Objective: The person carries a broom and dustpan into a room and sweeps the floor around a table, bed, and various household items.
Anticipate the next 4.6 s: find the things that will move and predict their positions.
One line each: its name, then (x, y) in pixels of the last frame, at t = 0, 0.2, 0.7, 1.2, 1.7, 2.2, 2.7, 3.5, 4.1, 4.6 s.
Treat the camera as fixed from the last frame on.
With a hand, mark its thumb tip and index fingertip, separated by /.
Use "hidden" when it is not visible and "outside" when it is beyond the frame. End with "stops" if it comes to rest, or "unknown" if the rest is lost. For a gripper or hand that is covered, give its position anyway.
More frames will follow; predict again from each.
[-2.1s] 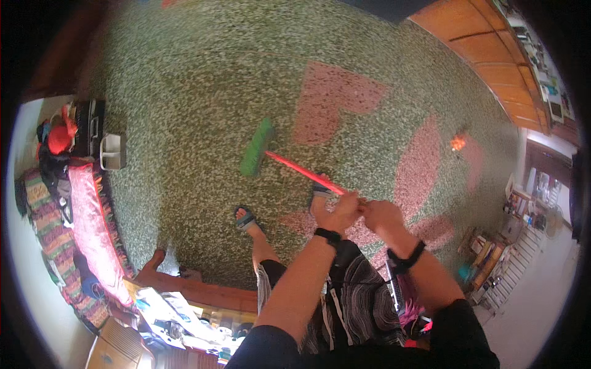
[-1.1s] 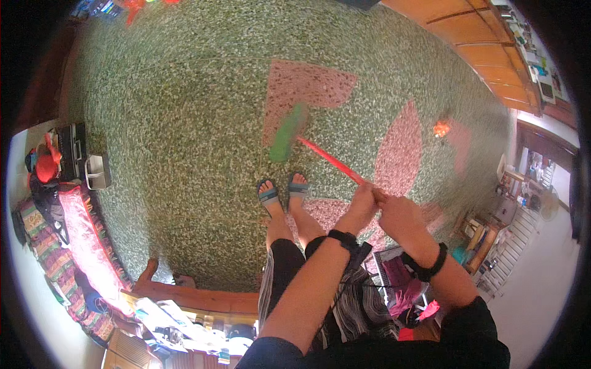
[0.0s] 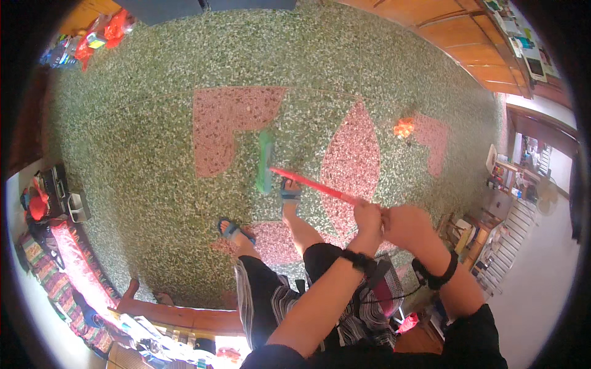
green broom with red handle: (295, 177) (245, 210) (273, 185) (249, 203) (328, 178) (383, 165) (386, 160) (355, 157) (447, 145) (438, 134)
left hand: (360, 196)/(373, 204) (317, 218)/(329, 223) (333, 197)/(345, 202) (327, 218)/(337, 221) (368, 196)/(373, 200) (423, 197)/(426, 203) (414, 185)/(419, 190) (375, 175)/(382, 183) (466, 174)/(469, 180) (449, 160)/(450, 165)
right hand: (383, 224)/(386, 221) (345, 242)/(349, 235) (354, 219)/(344, 213) (342, 249)/(347, 245) (388, 217)/(387, 216) (442, 219)/(443, 221) (434, 198)/(433, 198) (408, 195)/(408, 196) (485, 186)/(484, 190) (468, 170)/(467, 174)

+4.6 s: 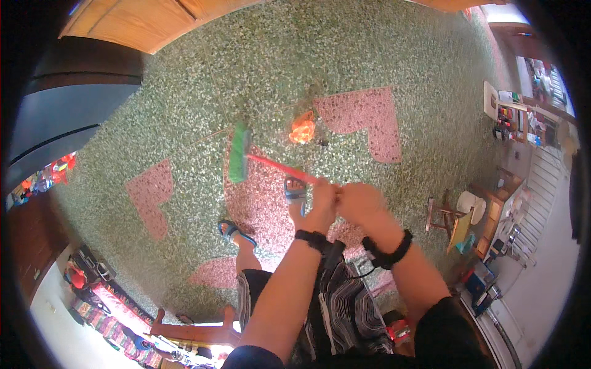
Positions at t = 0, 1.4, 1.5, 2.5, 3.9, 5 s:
green broom with red handle: (268, 162) (320, 127) (320, 127) (364, 176) (515, 167) (503, 151)
left hand: (324, 179)/(331, 184) (332, 197)/(332, 205) (329, 197)/(329, 205) (275, 197)/(271, 210) (514, 158)/(511, 157) (503, 144)/(501, 140)
right hand: (338, 199)/(348, 200) (335, 214)/(328, 230) (331, 214)/(325, 229) (412, 272)/(391, 265) unknown

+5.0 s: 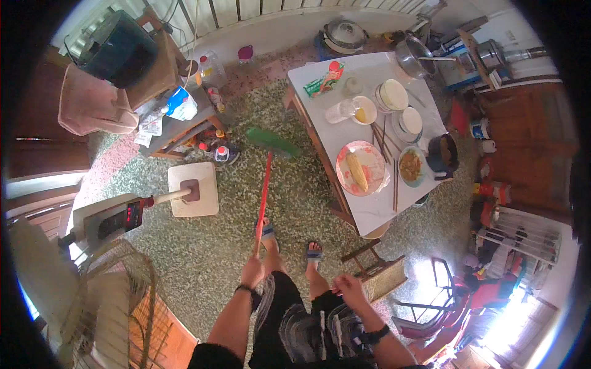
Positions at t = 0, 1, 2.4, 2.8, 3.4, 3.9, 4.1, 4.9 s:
green broom with red handle: (266, 183) (306, 203) (296, 210) (285, 257) (305, 236) (277, 311) (269, 285) (283, 360)
left hand: (265, 261)/(260, 255) (301, 289)/(294, 275) (300, 306)/(297, 296) (291, 333)/(283, 320) (312, 310)/(307, 306) (315, 366)/(317, 368) (313, 340)/(311, 338) outside
right hand: (340, 279)/(337, 282) (286, 250)/(288, 247) (292, 263)/(296, 257) (283, 294)/(284, 294) (310, 271)/(310, 273) (304, 344)/(303, 334) (298, 312)/(298, 306) (312, 364)/(314, 362)

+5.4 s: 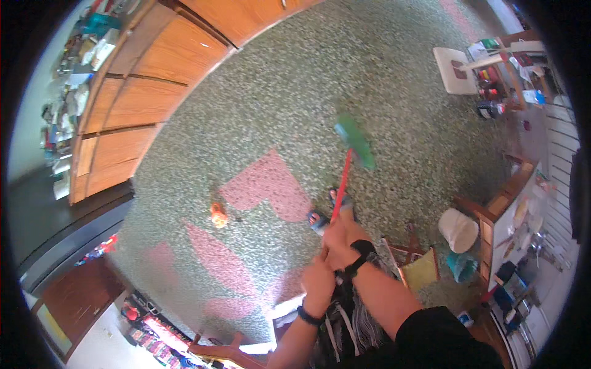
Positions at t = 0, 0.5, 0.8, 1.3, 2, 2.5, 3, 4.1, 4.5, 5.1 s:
green broom with red handle: (345, 173) (259, 195) (264, 191) (202, 228) (199, 244) (303, 205) (474, 95) hidden hidden hidden
left hand: (335, 260)/(328, 255) (268, 298)/(264, 300) (254, 267)/(250, 262) (211, 306)/(211, 310) (213, 315)/(210, 314) (233, 293)/(226, 292) (358, 200)/(340, 194) unknown
right hand: (332, 224)/(332, 225) (267, 253)/(266, 247) (272, 234)/(273, 234) (217, 270)/(220, 266) (221, 275)/(221, 276) (354, 247)/(343, 244) (461, 174)/(447, 174) unknown

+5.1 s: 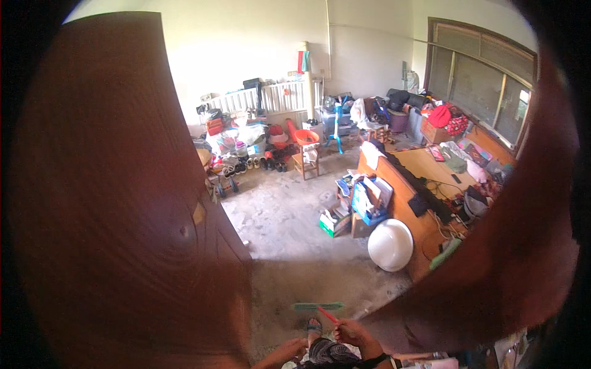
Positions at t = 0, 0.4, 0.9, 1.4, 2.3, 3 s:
green broom with red handle: (327, 315) (310, 229) (297, 174) (307, 152) (326, 128) (350, 123)
left hand: (301, 338)/(304, 348) (264, 260)/(269, 269) (292, 181)/(296, 189) (288, 156)/(288, 159) (311, 129)/(311, 131) (342, 121)/(341, 121)
right hand: (337, 324)/(337, 330) (319, 240)/(321, 245) (293, 190)/(291, 196) (292, 160)/(290, 167) (344, 130)/(342, 132) (378, 131)/(376, 132)

